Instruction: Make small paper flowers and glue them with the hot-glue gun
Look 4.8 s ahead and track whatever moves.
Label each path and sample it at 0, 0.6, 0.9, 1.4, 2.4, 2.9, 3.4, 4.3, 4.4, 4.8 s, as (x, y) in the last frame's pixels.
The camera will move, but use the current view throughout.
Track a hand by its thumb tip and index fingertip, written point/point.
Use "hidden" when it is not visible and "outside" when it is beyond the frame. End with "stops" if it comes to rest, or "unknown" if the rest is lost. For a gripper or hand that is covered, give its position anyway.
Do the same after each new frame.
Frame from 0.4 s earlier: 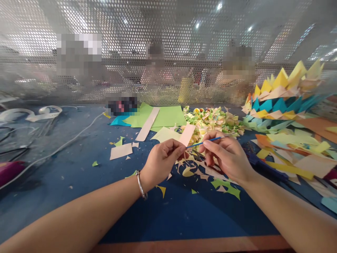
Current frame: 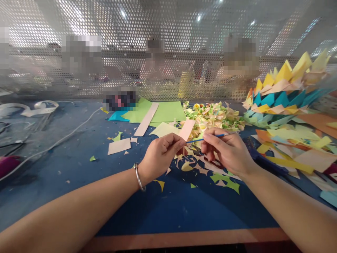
left hand: (186, 142)/(185, 151) (187, 144)/(187, 145) (188, 147)/(187, 143) (190, 150)/(187, 144) (185, 141)/(186, 149) (190, 151)/(186, 149) (189, 153)/(187, 148) (186, 150)/(184, 146) (186, 151)/(184, 146) (186, 154)/(183, 148)
right hand: (204, 135)/(205, 145) (201, 137)/(204, 145) (201, 138)/(204, 145) (201, 138)/(205, 146) (201, 139)/(204, 147) (202, 139)/(205, 147) (201, 140)/(204, 148) (199, 145)/(202, 148) (199, 145)/(202, 148) (200, 147)/(202, 148)

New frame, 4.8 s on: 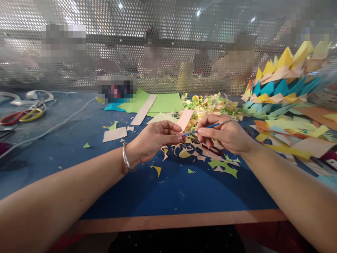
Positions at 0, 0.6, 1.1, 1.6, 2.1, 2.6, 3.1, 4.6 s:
thin blue stick tool: (202, 129) (203, 129) (204, 129) (204, 129) (203, 124) (203, 124) (203, 124) (209, 130)
narrow pale paper strip: (182, 136) (182, 135) (178, 132) (177, 131) (175, 129) stops
left hand: (183, 139)/(180, 132) (183, 139)/(178, 130) (182, 135)/(177, 129) (181, 134)/(177, 127) (174, 130)/(172, 125) (174, 126)/(170, 122) (178, 128)/(172, 122) (180, 131)/(174, 118)
right hand: (197, 131)/(199, 133) (195, 132)/(198, 134) (195, 131)/(198, 133) (196, 132)/(198, 132) (201, 125)/(204, 128) (202, 124)/(204, 128) (200, 125)/(203, 127) (196, 131)/(198, 135)

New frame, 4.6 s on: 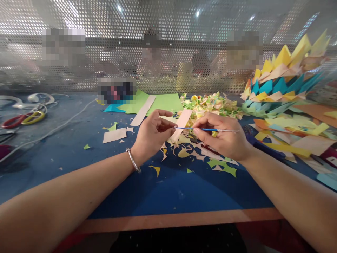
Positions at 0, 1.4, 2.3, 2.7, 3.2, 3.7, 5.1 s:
thin blue stick tool: (207, 129) (205, 132) (195, 138) hidden hidden hidden hidden
small yellow paper flower piece: (183, 153) (183, 153) (183, 153) (183, 153) (187, 155) (186, 142) (189, 132)
left hand: (179, 131)/(172, 118) (175, 129)/(170, 119) (179, 142)/(176, 127) (175, 139)/(180, 135) (182, 155)/(189, 154) (185, 145)/(184, 141) (191, 137)/(184, 134)
right hand: (194, 131)/(196, 134) (195, 133)/(195, 137) (193, 139)/(191, 138) (196, 139)/(193, 140) (191, 143)/(192, 145) (190, 142)/(189, 143) (192, 137)/(192, 142)

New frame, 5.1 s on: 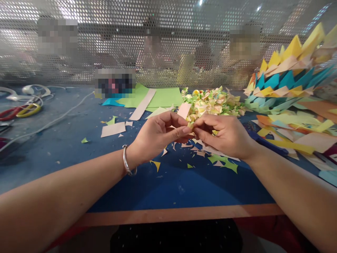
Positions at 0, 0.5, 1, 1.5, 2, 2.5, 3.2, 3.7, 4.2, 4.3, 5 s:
small yellow paper flower piece: (191, 126) (187, 130) (188, 138) (183, 132) (183, 131) (182, 132) (184, 130) stops
left hand: (193, 131)/(186, 128) (187, 134)/(186, 123) (187, 141)/(186, 139) (184, 134)/(183, 131) (188, 133)/(184, 133) (188, 133)/(185, 134) (187, 130)/(185, 132) (184, 127)/(180, 130) (183, 129)/(177, 132) stops
right hand: (194, 132)/(193, 137) (191, 133)/(190, 137) (191, 134)/(192, 138) (185, 137)/(186, 130) (186, 138)/(186, 130) (185, 139)/(184, 131) (186, 134)/(183, 126) (185, 133)/(183, 123) (186, 132)/(184, 124) (186, 133)/(184, 125) (186, 133)/(184, 127)

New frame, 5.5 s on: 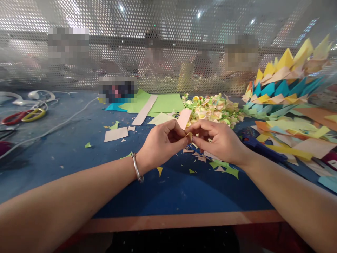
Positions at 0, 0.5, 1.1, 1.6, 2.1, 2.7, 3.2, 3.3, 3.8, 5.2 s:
small yellow paper flower piece: (190, 136) (192, 136) (192, 136) (192, 137) (191, 139) (187, 138) (188, 138) (188, 138) (187, 144) (191, 139)
left hand: (192, 141)/(182, 140) (194, 142)/(186, 139) (194, 144)/(188, 139) (192, 141)/(189, 140) (194, 143)/(188, 142) (183, 140)/(182, 142) (184, 139)/(184, 138) (184, 138)/(184, 137) (186, 141)/(185, 136) (187, 143)/(187, 144)
right hand: (190, 140)/(187, 139) (191, 140)/(192, 141) (193, 139)/(192, 141) (192, 141)/(193, 142) (192, 142)/(191, 144) (189, 141)/(189, 142) (191, 141)/(189, 141) (191, 141)/(190, 142) (190, 147)/(188, 144) (190, 143)/(191, 139)

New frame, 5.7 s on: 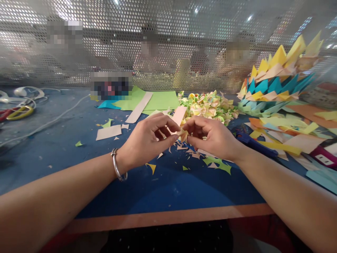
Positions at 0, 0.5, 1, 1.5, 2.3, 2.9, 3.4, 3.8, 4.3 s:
left hand: (179, 136)/(178, 135) (181, 138)/(178, 131) (179, 140)/(178, 128) (179, 140)/(179, 127) (183, 137)/(178, 133) (183, 138)/(178, 132) (183, 141)/(178, 134) (181, 139)/(178, 134) (179, 143)/(178, 139)
right hand: (183, 140)/(184, 136) (185, 140)/(184, 134) (186, 140)/(185, 135) (186, 140)/(186, 136) (184, 142)/(185, 140) (185, 144)/(184, 142) stops

